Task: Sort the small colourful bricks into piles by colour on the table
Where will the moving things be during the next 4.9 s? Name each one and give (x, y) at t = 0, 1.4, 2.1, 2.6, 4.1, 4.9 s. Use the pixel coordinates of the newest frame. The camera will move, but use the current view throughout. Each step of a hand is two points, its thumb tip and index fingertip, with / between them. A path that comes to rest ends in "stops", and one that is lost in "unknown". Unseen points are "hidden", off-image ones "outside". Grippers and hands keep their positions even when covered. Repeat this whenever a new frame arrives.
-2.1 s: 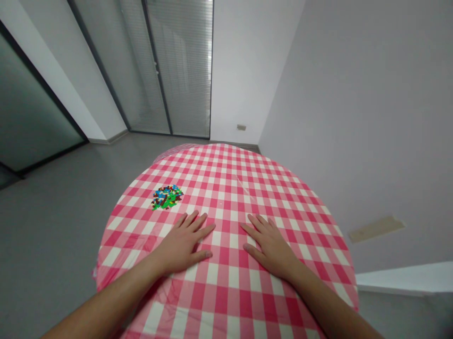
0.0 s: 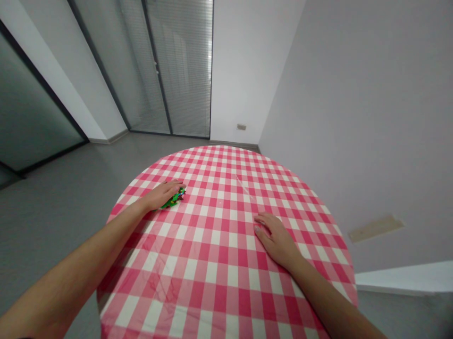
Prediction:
pile of small colourful bricks: (173, 197) (206, 227) (208, 225) (224, 228) (213, 234) (222, 233)
left hand: (180, 186)/(186, 186) (205, 210)/(218, 206) (194, 225)/(195, 207) (231, 235)/(233, 215) (198, 255)/(213, 210) (212, 216)/(211, 217)
right hand: (256, 226)/(253, 218) (256, 228)/(254, 217) (256, 228)/(254, 217) (256, 228)/(253, 217) (219, 234)/(212, 219) (235, 215)/(232, 219)

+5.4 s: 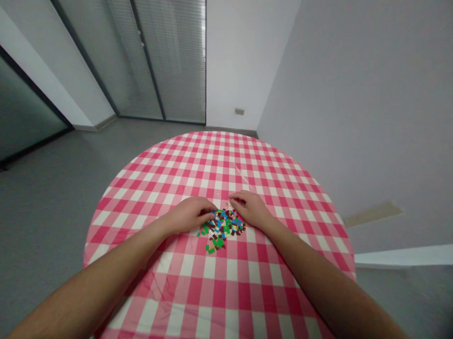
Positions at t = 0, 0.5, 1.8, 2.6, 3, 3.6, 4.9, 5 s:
left hand: (214, 215)/(218, 214) (220, 213)/(226, 213) (222, 210)/(223, 211) (205, 191)/(205, 194) (197, 184)/(197, 186) (201, 179)/(202, 181) (198, 172)/(199, 170) (194, 168)/(196, 167)
right hand: (232, 201)/(227, 198) (228, 205)/(227, 207) (225, 210)/(229, 207) (235, 197)/(238, 199) (235, 198)/(235, 199) (235, 199)/(235, 199) (220, 209)/(220, 207) (221, 209)/(220, 209)

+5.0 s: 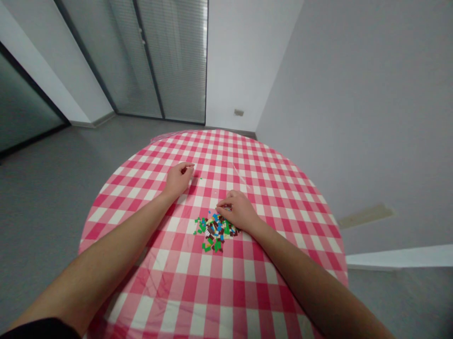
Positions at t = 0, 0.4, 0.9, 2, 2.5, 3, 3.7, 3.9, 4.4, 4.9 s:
left hand: (192, 167)/(194, 166) (203, 171)/(206, 178) (221, 196)/(222, 198) (204, 180)/(204, 182) (193, 176)/(194, 178) (197, 179)/(198, 180) (197, 179)/(198, 179) (197, 179)/(198, 180) (202, 201)/(202, 202) (215, 217)/(203, 217)
right hand: (218, 208)/(217, 208) (220, 203)/(220, 206) (227, 199)/(226, 197) (232, 194)/(232, 193) (234, 194)/(233, 192) (234, 194)/(232, 192) (234, 194)/(232, 192) (234, 195)/(231, 194) (233, 199)/(228, 197) (236, 218)/(234, 219)

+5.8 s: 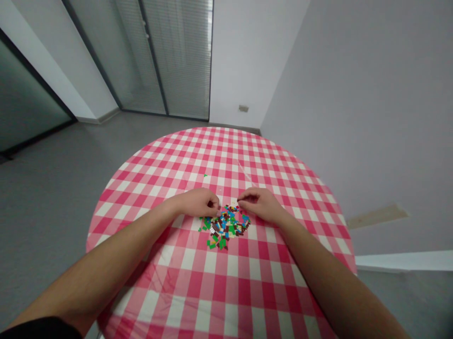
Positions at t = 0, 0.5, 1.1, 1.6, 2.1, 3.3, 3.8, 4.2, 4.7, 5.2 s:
small dark brown brick: (239, 200) (243, 187) (239, 181) (237, 178) stops
small dark brown brick: hidden hidden hidden hidden hidden (235, 194) (233, 197) (233, 196) (233, 195) (246, 187)
left hand: (219, 215)/(207, 213) (219, 215)/(207, 214) (218, 214)/(208, 215) (218, 215)/(208, 215) (218, 213)/(208, 213) (229, 198)/(230, 196) (231, 198)/(233, 198) (230, 198)/(233, 197) (231, 197)/(236, 197) (228, 193)/(232, 194)
right hand: (240, 202)/(237, 201) (248, 189)/(242, 188) (243, 191)/(238, 183) (240, 190)/(237, 181) (239, 205)/(236, 206) (237, 193)/(237, 198) (235, 195)/(235, 203) (234, 196)/(234, 202) (234, 198)/(232, 200) (246, 189)/(245, 190)

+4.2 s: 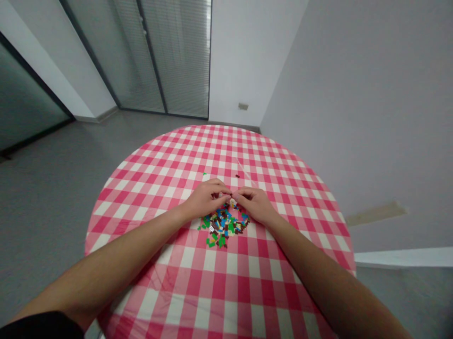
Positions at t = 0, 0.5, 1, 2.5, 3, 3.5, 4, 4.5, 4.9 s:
small dark brown brick: (231, 195) (232, 194) (245, 186) hidden hidden (241, 177) stops
left hand: (229, 197)/(231, 196) (230, 196)/(235, 196) (227, 192)/(231, 192) (227, 197)/(228, 199) (227, 198)/(229, 200) (220, 200)/(227, 202) (221, 202)/(227, 205) (219, 205)/(226, 208) (219, 205)/(225, 208)
right hand: (233, 195)/(233, 201) (233, 197)/(231, 198) (245, 187)/(244, 189) (241, 187)/(237, 177) (237, 188)/(237, 175) (233, 201)/(227, 200) (232, 202)/(232, 205) (241, 204)/(240, 209) (247, 217)/(245, 216)

